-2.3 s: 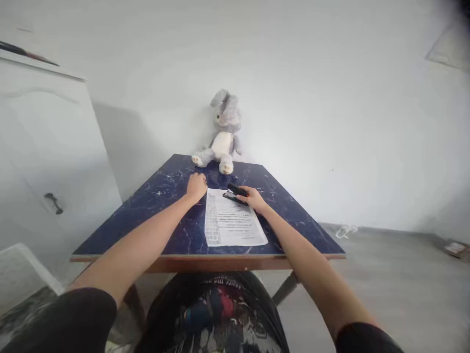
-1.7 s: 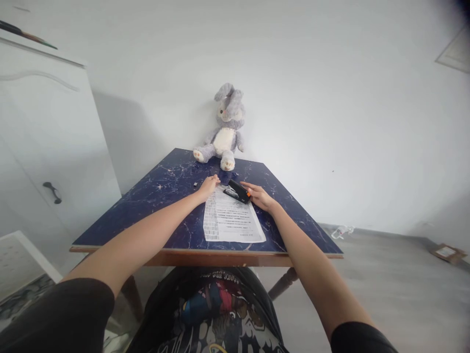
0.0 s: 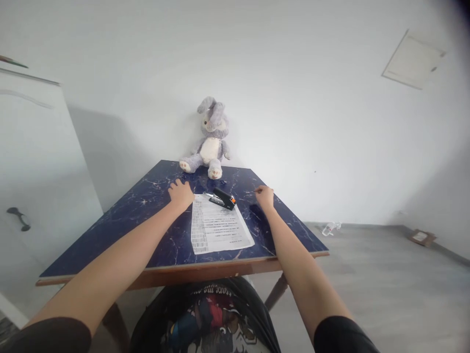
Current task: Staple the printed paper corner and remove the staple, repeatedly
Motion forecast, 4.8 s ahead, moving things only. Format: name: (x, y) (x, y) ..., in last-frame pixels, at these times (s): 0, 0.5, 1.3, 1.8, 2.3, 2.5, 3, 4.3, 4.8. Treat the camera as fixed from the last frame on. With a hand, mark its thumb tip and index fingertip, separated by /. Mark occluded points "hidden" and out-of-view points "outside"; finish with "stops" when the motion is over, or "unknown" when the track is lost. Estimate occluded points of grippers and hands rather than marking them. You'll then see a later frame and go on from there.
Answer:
black stapler with orange button: (222, 199) (222, 199) (221, 198) (221, 198) (221, 198) (221, 198) (223, 197) (239, 210) (260, 209)
printed paper sheets: (220, 224) (220, 224) (220, 224) (220, 224) (220, 224) (220, 224) (220, 224) (246, 229) (266, 226)
left hand: (192, 191)/(189, 188) (191, 191)/(195, 189) (208, 194)/(212, 193) (207, 194)/(211, 194) (208, 195)/(212, 195) (208, 196)/(212, 196) (206, 195)/(207, 193) (208, 186)/(208, 192) (207, 186)/(207, 190)
right hand: (257, 193)/(253, 192) (244, 188)/(241, 187) (223, 206)/(221, 193) (223, 206)/(221, 193) (223, 206)/(221, 193) (224, 206)/(221, 193) (225, 204)/(223, 194) (240, 215)/(239, 207) (267, 195)/(263, 196)

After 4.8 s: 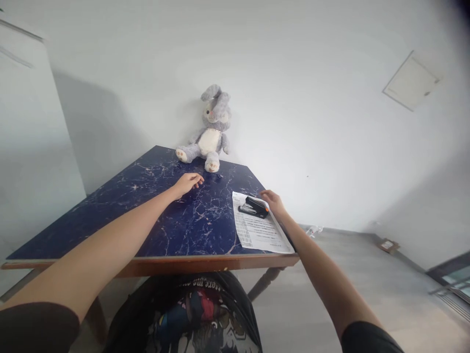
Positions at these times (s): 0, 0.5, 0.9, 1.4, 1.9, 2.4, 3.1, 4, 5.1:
black stapler with orange button: (254, 207) (218, 201) (170, 198) (205, 202) (204, 200) (245, 193) (240, 197) (236, 199) (248, 193)
printed paper sheets: (258, 225) (222, 218) (171, 221) (207, 221) (210, 224) (212, 214) (209, 217) (208, 218) (213, 216)
left hand: (204, 179)/(203, 183) (150, 150)/(147, 166) (129, 148)/(129, 164) (172, 157)/(166, 169) (201, 195)/(203, 196) (198, 186)/(201, 186) (198, 184)/(205, 184) (200, 183)/(208, 184) (211, 204)/(216, 199)
right hand: (263, 194)/(258, 195) (218, 193)/(214, 188) (176, 190)/(173, 182) (208, 195)/(206, 186) (202, 204)/(202, 197) (245, 195)/(243, 189) (236, 201)/(232, 193) (230, 194)/(228, 198) (243, 193)/(249, 195)

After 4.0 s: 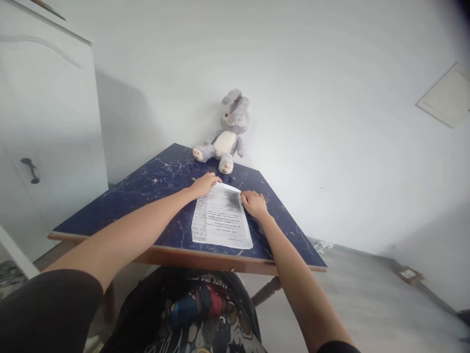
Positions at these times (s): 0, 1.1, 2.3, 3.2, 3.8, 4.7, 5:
black stapler with orange button: (248, 201) (260, 197) (230, 190) (234, 199) stops
printed paper sheets: (220, 216) (230, 217) stops
left hand: (216, 182)/(222, 183) (224, 203)/(228, 199) (225, 177)/(225, 181) (236, 184)/(238, 180) (200, 182)/(201, 182) (221, 198)/(222, 197) (218, 197)/(220, 195)
right hand: (243, 195)/(241, 199) (256, 196)/(262, 198) (243, 197)/(233, 190) (246, 190)/(243, 187) (263, 196)/(265, 190) (242, 196)/(239, 198) (235, 204)/(235, 195)

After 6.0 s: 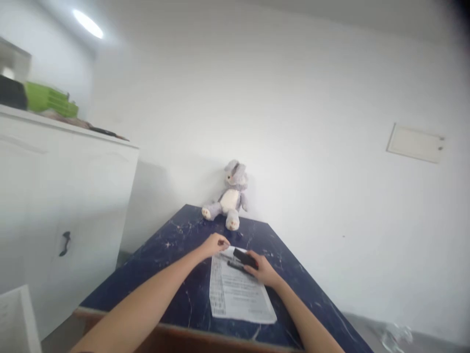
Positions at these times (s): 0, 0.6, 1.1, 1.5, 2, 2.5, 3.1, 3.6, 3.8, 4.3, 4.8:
left hand: (230, 248)/(230, 247) (229, 259)/(230, 257) (229, 259)/(231, 257) (227, 262)/(229, 257) (224, 262)/(228, 257) (229, 261)/(232, 258) (227, 263)/(227, 259) (231, 256)/(233, 254) (230, 248)/(235, 245) (232, 261)/(233, 258) (233, 263)/(232, 259)

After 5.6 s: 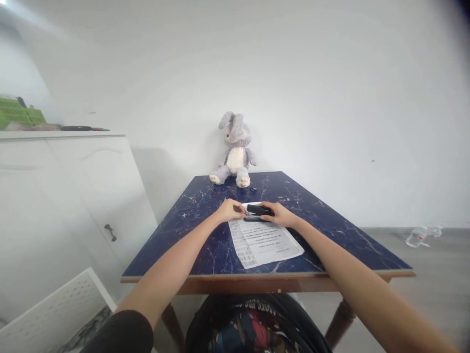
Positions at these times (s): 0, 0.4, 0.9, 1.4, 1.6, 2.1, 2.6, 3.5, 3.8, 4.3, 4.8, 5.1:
black stapler with orange button: (258, 213) (258, 213) (257, 212) (259, 215) (272, 219) (294, 217) (254, 214) (263, 220) (261, 220) (260, 221) (273, 195) (282, 205)
printed paper sheets: (262, 237) (262, 237) (262, 237) (259, 240) (277, 244) (292, 237) (250, 235) (258, 244) (256, 244) (257, 245) (252, 232) (253, 231)
left hand: (247, 218)/(246, 215) (239, 220)/(241, 216) (250, 218)/(249, 210) (239, 210)/(241, 209) (240, 207)/(242, 207) (241, 208)/(243, 209) (185, 192)/(184, 194) (207, 191)/(208, 194) (237, 205)/(241, 205) (240, 211)/(242, 208) (237, 204)/(242, 206) (234, 200)/(240, 202)
right hand: (261, 218)/(257, 210) (260, 218)/(257, 210) (259, 218)/(257, 211) (262, 223)/(261, 214) (277, 226)/(270, 220) (294, 195)/(291, 197) (244, 203)/(245, 197) (251, 208)/(250, 199) (254, 207)/(251, 200) (252, 221)/(246, 212) (272, 197)/(272, 194) (279, 207)/(275, 204)

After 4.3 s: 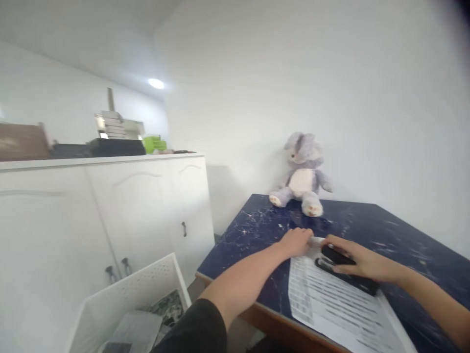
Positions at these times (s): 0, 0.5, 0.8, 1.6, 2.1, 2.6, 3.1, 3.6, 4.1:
black stapler with orange button: (345, 268) (368, 237) (386, 256) (385, 267) (371, 261) (373, 263) (384, 265) (350, 244) (336, 253)
printed paper sheets: (338, 299) (331, 278) (331, 276) (329, 279) (328, 278) (329, 281) (335, 286) (342, 292) (342, 292)
left hand: (309, 244)/(311, 240) (306, 235)/(313, 238) (302, 228)/(308, 232) (305, 227)/(309, 233) (305, 228)/(309, 233) (305, 229)/(309, 234) (324, 254)/(327, 251) (313, 233)/(318, 237) (309, 225)/(313, 235)
right hand: (332, 264)/(320, 248) (366, 240)/(364, 234) (379, 257)/(371, 250) (380, 270)/(365, 259) (356, 240)/(353, 248) (350, 252)/(352, 253) (373, 269)/(374, 262) (349, 242)/(357, 249) (358, 262)/(339, 248)

